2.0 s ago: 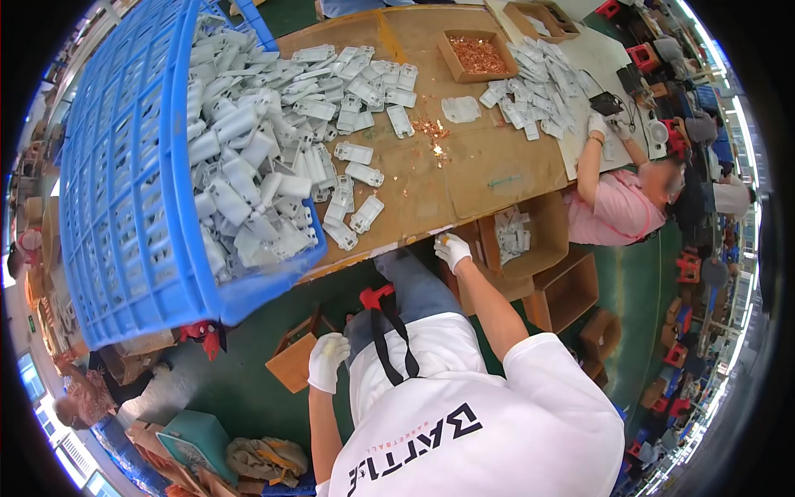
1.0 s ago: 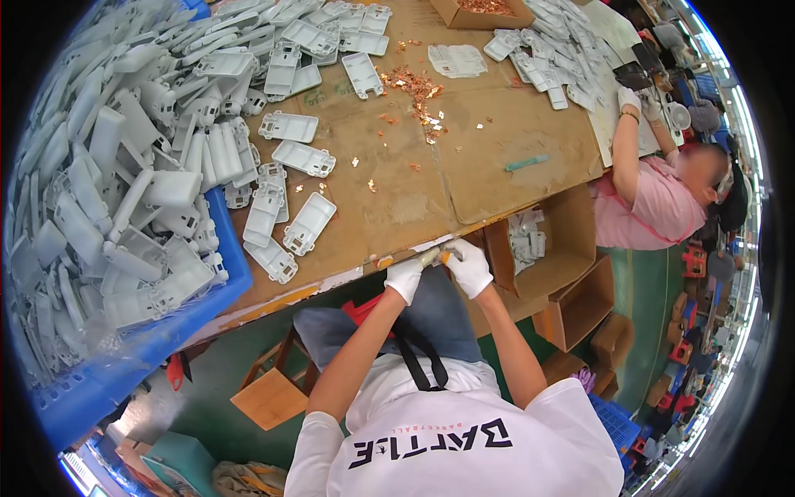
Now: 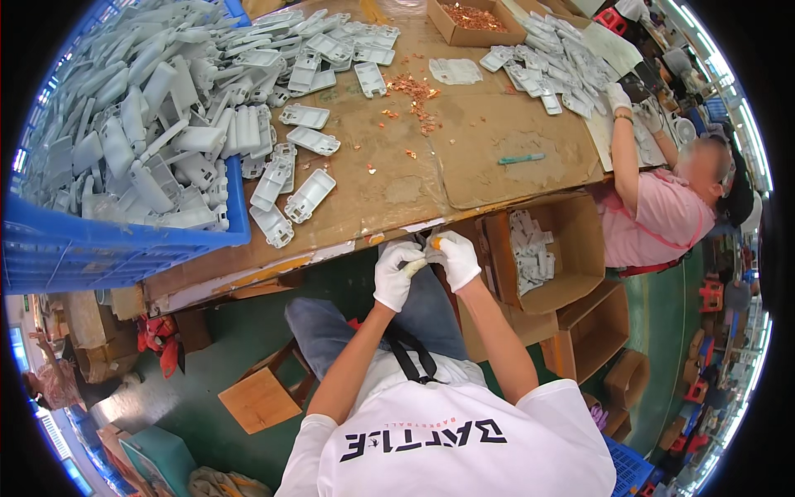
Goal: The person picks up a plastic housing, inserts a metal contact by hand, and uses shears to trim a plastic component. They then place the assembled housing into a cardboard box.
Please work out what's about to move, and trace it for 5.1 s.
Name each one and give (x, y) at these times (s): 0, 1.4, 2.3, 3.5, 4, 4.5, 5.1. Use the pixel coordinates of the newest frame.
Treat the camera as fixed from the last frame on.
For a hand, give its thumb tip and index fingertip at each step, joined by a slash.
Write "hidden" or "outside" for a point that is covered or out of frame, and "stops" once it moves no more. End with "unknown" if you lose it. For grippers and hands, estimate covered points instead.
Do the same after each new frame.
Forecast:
strip of clear plastic tape: (426, 241) (414, 247) (425, 247) (438, 234) (446, 230) (448, 223) (442, 224)
left hand: (424, 264)/(420, 258) (404, 247)/(408, 244) (414, 270)/(409, 264) (444, 237)/(444, 244) (456, 238)/(446, 243) (450, 231)/(439, 237) (442, 236)/(439, 247)
right hand: (435, 241)/(428, 241) (421, 255)/(416, 244) (425, 276)/(424, 261) (438, 268)/(436, 266) (439, 273)/(443, 274) (435, 276)/(438, 277) (409, 271)/(410, 269)

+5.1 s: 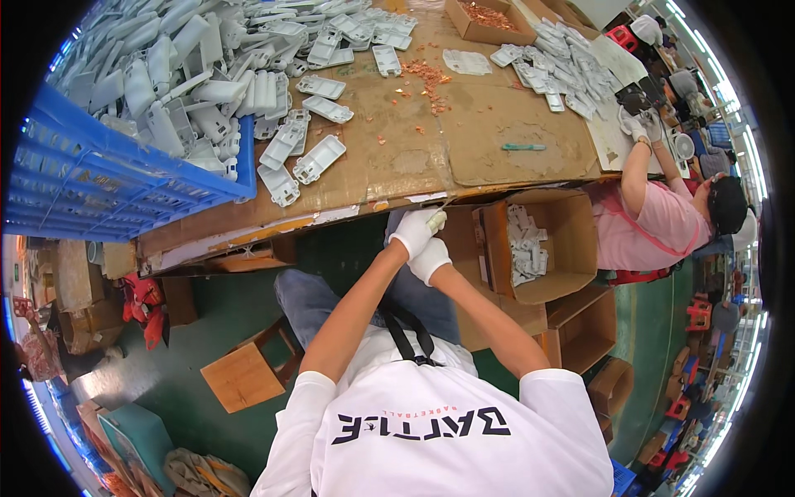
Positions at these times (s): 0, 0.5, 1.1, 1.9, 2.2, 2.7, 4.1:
strip of clear plastic tape: (442, 206) (393, 245) (333, 291) (321, 291) (317, 288) (314, 286) (323, 291)
left hand: (443, 216)/(438, 228) (421, 231)/(422, 234) (303, 268)/(320, 272) (329, 299)/(331, 292) (324, 299)/(327, 291) (327, 301)/(318, 297) (322, 308)/(326, 302)
right hand: (406, 250)/(407, 249) (388, 259)/(385, 252) (346, 301)/(354, 306) (340, 310)/(342, 318) (338, 308)/(341, 317) (337, 291)/(331, 284) (335, 299)/(330, 301)

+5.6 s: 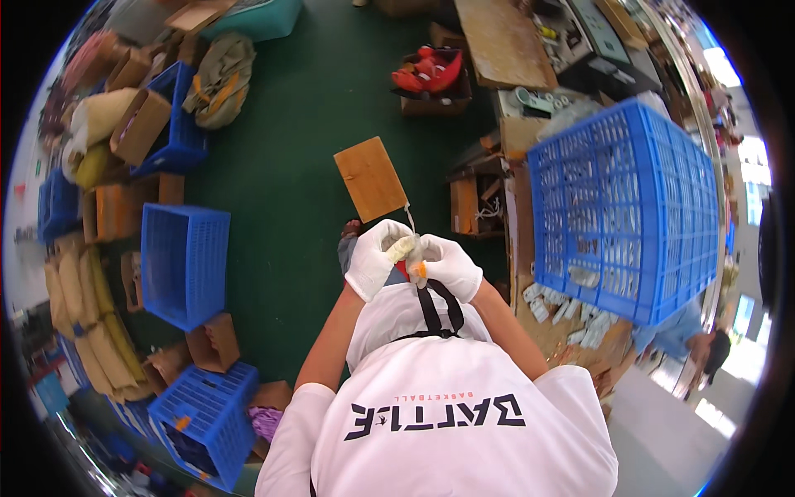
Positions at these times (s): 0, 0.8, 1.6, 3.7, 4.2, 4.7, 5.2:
strip of clear plastic tape: (412, 229) (250, 181) (201, 165) (224, 41) (205, 49) (201, 47) (206, 32)
left hand: (412, 240)/(411, 239) (252, 188)/(254, 190) (197, 168)/(201, 170) (208, 60)/(220, 40) (187, 69)/(206, 49) (182, 60)/(203, 43) (184, 47)/(202, 42)
right hand: (413, 267)/(413, 260) (267, 194)/(273, 196) (214, 178)/(222, 173) (243, 21)/(236, 35) (237, 14)/(228, 31) (236, 14)/(226, 29) (256, 22)/(277, 11)

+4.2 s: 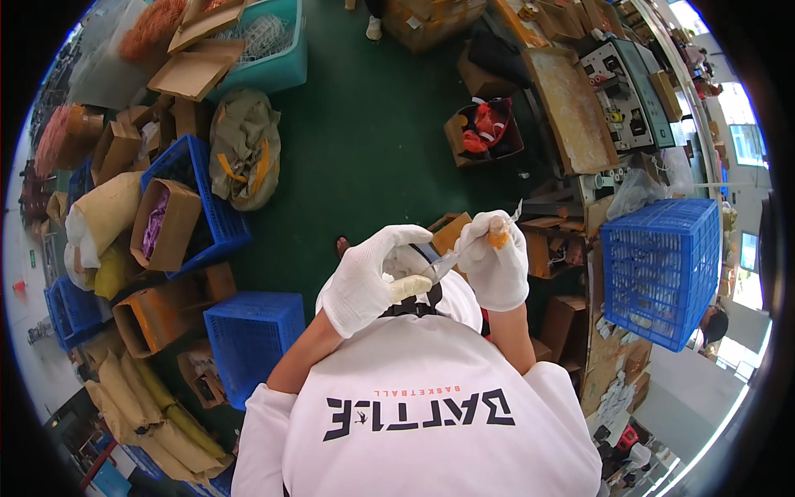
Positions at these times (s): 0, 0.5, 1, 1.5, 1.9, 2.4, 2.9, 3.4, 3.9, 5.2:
strip of clear plastic tape: (450, 258) (441, 254) (430, 221) (419, 220) (414, 233) (423, 243) (424, 244) (428, 247) (427, 244) (432, 253)
left hand: (429, 286)/(424, 240) (425, 279)/(422, 235) (413, 255)/(405, 223) (414, 252)/(401, 215) unknown
right hand: (503, 224)/(475, 232) (493, 216)/(465, 225) (499, 215)/(511, 196) (435, 262)/(433, 241) (430, 257)/(429, 239) (436, 254)/(435, 250) (435, 258)/(434, 245) (445, 254)/(443, 246) (442, 257)/(440, 259) (455, 272)/(441, 267)

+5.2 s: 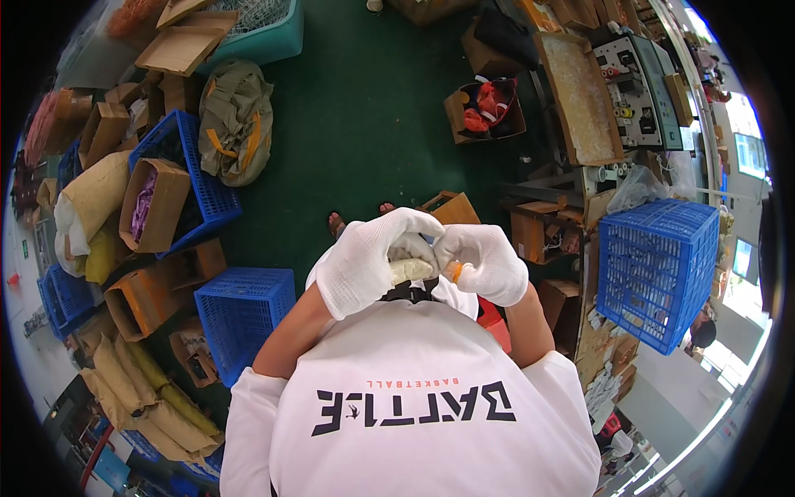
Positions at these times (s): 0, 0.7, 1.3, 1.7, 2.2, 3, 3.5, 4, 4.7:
strip of clear plastic tape: (434, 252) (438, 264) (427, 256) (423, 279) (421, 270) (422, 271) (422, 275) (413, 280) (410, 285)
left hand: (431, 270)/(435, 233) (421, 278)/(433, 242) (410, 272)/(415, 234) (413, 281)/(425, 244) (398, 277)/(411, 238) (396, 275)/(407, 248) (399, 279)/(410, 252) (394, 284)/(413, 266) (393, 280)/(406, 280)
right hand: (457, 272)/(443, 267) (469, 271)/(453, 274) (435, 292)/(450, 263) (434, 286)/(439, 284) (476, 261)/(460, 271) (475, 264)/(447, 253) (441, 280)/(442, 282) (434, 285)/(442, 280) (454, 273)/(443, 289)

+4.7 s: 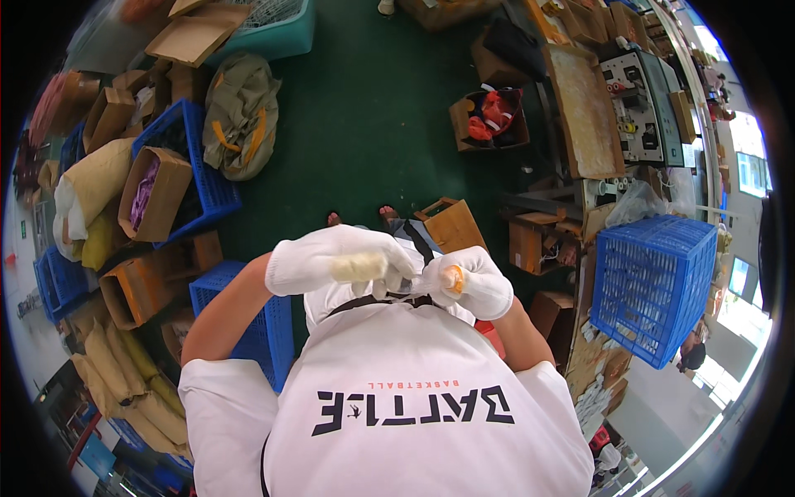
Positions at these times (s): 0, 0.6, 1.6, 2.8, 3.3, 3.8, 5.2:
strip of clear plastic tape: (407, 287) (419, 289) (419, 253) (410, 267) (405, 276) (422, 260) (439, 279)
left hand: (391, 280)/(403, 282) (412, 277)/(402, 301) (332, 214)/(388, 244) (357, 286)/(344, 298) (317, 288)/(300, 311) (318, 278)/(323, 298) (431, 269)/(427, 265)
right hand: (452, 277)/(440, 292) (445, 275)/(429, 285) (426, 256)/(422, 274) (479, 248)/(478, 281) (469, 261)/(479, 279) (461, 257)/(468, 270) (446, 310)/(444, 267)

